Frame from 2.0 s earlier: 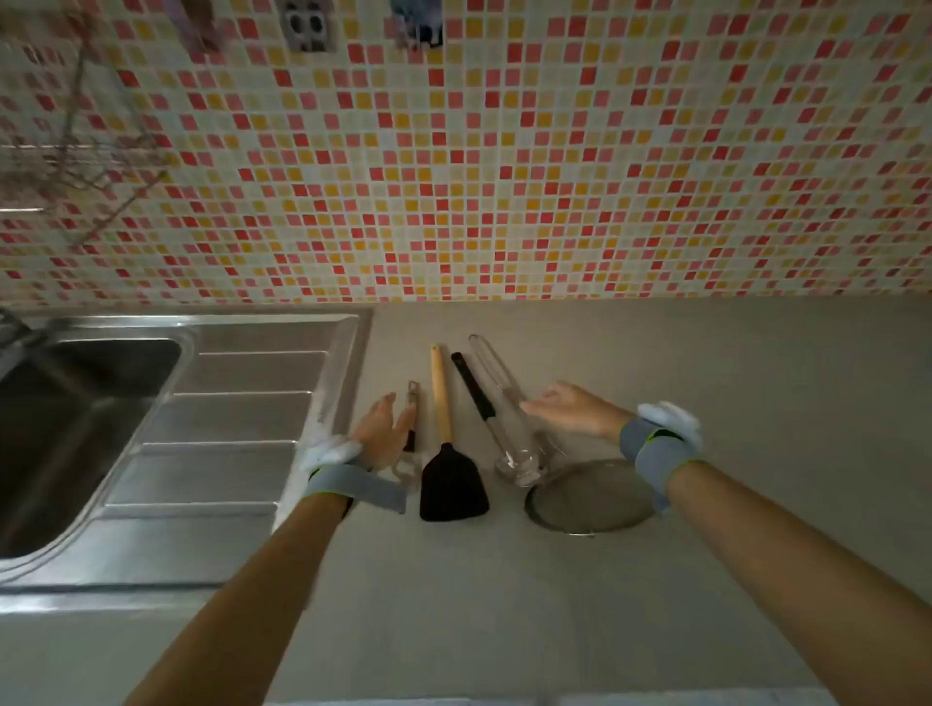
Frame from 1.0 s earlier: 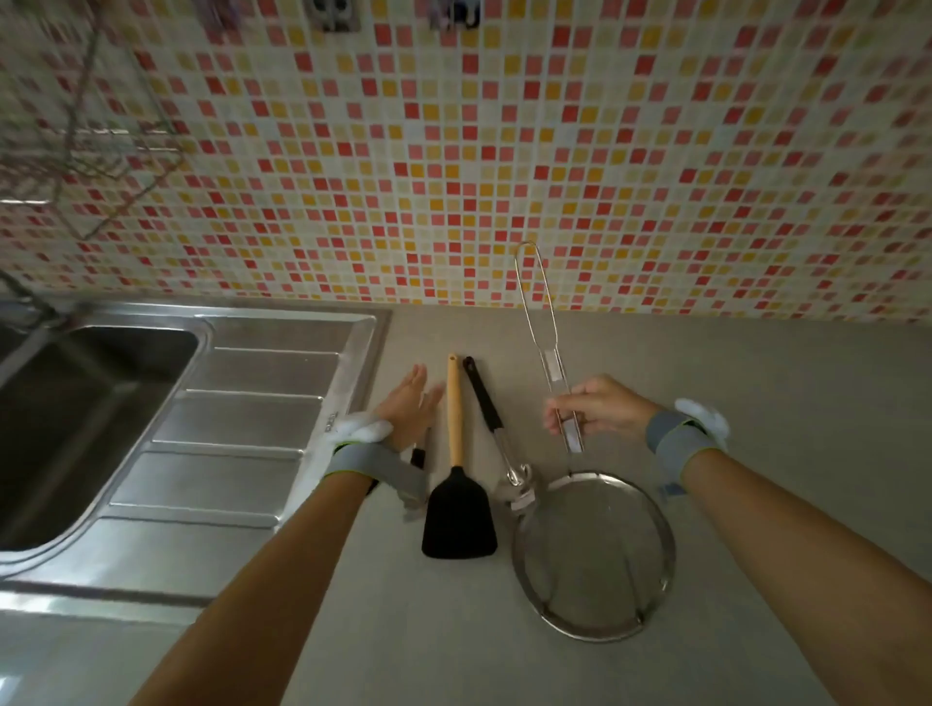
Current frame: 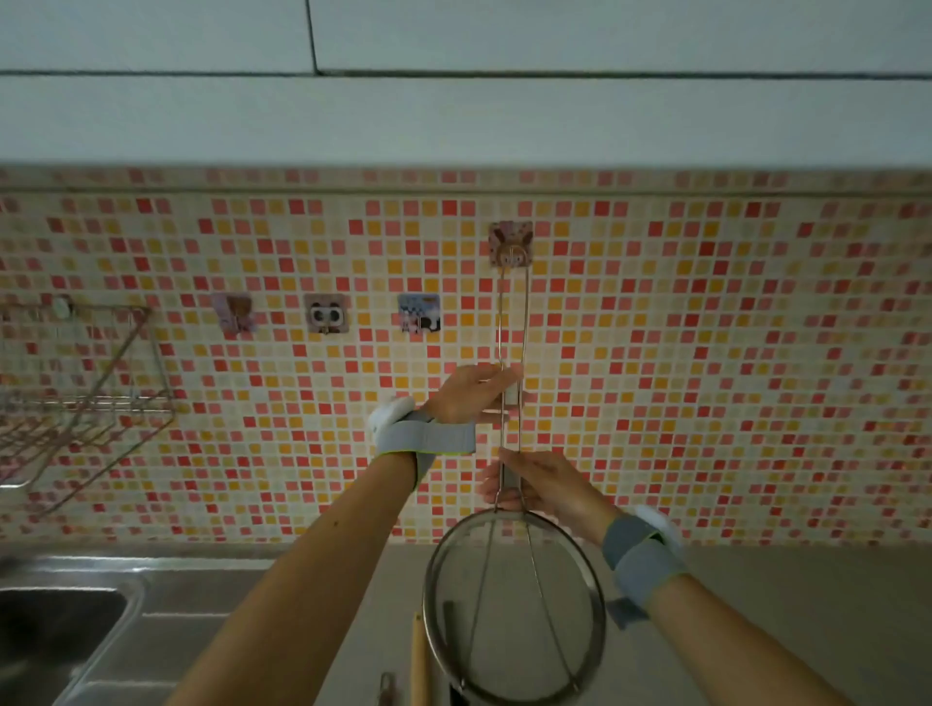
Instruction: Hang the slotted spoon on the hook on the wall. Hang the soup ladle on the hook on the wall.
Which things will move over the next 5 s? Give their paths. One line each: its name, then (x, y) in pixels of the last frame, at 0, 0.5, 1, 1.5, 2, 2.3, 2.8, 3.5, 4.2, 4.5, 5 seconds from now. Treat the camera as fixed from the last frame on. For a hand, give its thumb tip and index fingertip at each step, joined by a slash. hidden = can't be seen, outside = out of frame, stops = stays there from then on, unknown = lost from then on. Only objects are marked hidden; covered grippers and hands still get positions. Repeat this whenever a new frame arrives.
round wire mesh skimmer: (514, 600) (521, 509) (503, 507) (520, 499) (494, 495) stops
steel ladle with black handle: (456, 681) (456, 681) (456, 681) (456, 681) (456, 681) (456, 681) outside (440, 623) (418, 412) (420, 420) (421, 404)
left hand: (517, 368)/(525, 389) (477, 386)/(469, 341) (478, 395)/(467, 350) (478, 395)/(466, 349) (456, 484)/(445, 442) (374, 650)/(374, 616) outside (347, 673)/(349, 615) (376, 383)/(366, 341) stops
right hand: (497, 445)/(480, 473) (501, 391)/(488, 417) (501, 426)/(503, 441) (507, 419)/(526, 447) (512, 480)/(515, 487) (464, 643)/(462, 642) (451, 695)/(473, 703) (444, 600)/(439, 607) (419, 387)/(411, 401) (426, 399)/(414, 412) (421, 393)/(430, 423)

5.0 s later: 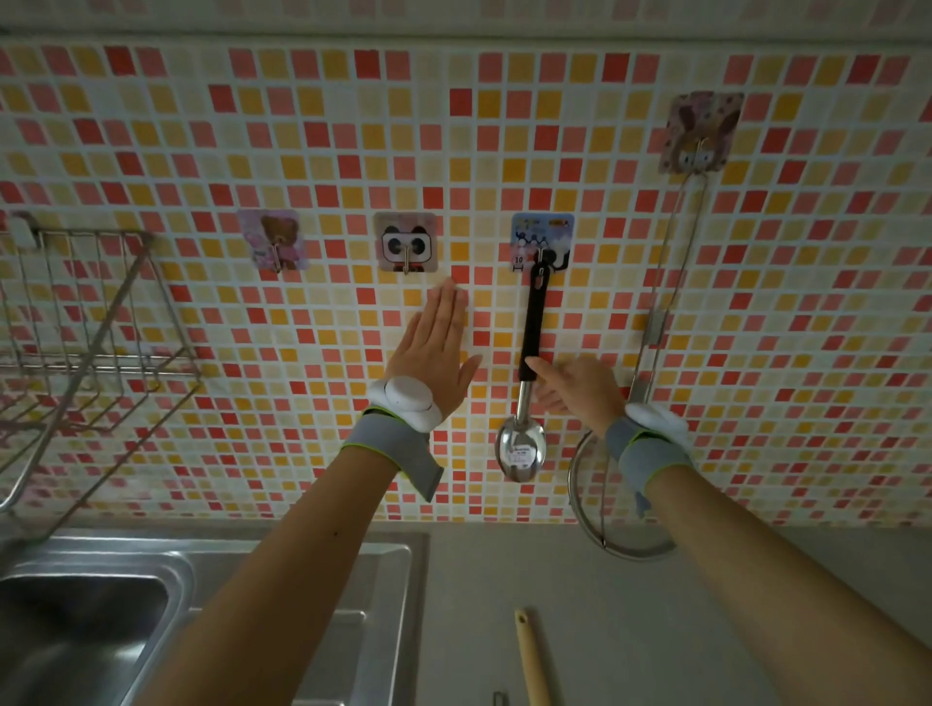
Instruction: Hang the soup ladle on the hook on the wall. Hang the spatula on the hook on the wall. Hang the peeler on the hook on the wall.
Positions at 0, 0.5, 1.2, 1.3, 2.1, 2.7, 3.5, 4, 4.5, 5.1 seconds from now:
black spatula with wooden handle: (533, 667) (533, 667) outside outside (434, 444) (443, 428) (410, 385) stops
steel opener-style peeler with black band: (499, 699) (499, 699) (499, 699) (499, 699) (499, 699) (499, 699) (499, 699) (499, 699) outside (461, 553)
left hand: (480, 349)/(456, 288) (480, 472)/(462, 416) outside outside (361, 355)/(337, 303) (370, 339)/(352, 280) (375, 376)/(360, 316) outside outside (384, 678)/(373, 587)
right hand: (528, 354)/(534, 392) (534, 481)/(534, 529) outside outside (420, 360)/(409, 397) (423, 348)/(417, 388) (419, 389)/(457, 440) outside/(516, 674) outside (430, 648)/(455, 677)

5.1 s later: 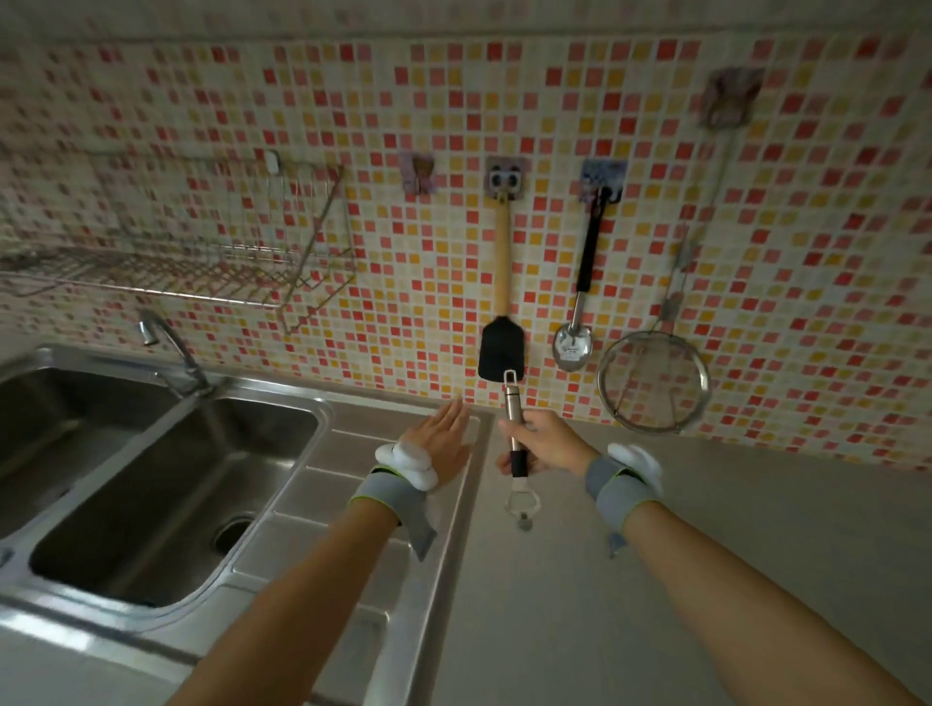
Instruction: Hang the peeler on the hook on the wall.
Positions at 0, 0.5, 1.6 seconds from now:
steel opener-style peeler with black band: (517, 450) (448, 290) (423, 259)
left hand: (471, 439)/(466, 397) (409, 249)/(397, 211) (386, 256)/(402, 210)
right hand: (499, 425)/(513, 437) (431, 253)/(429, 276) (411, 233)/(428, 262)

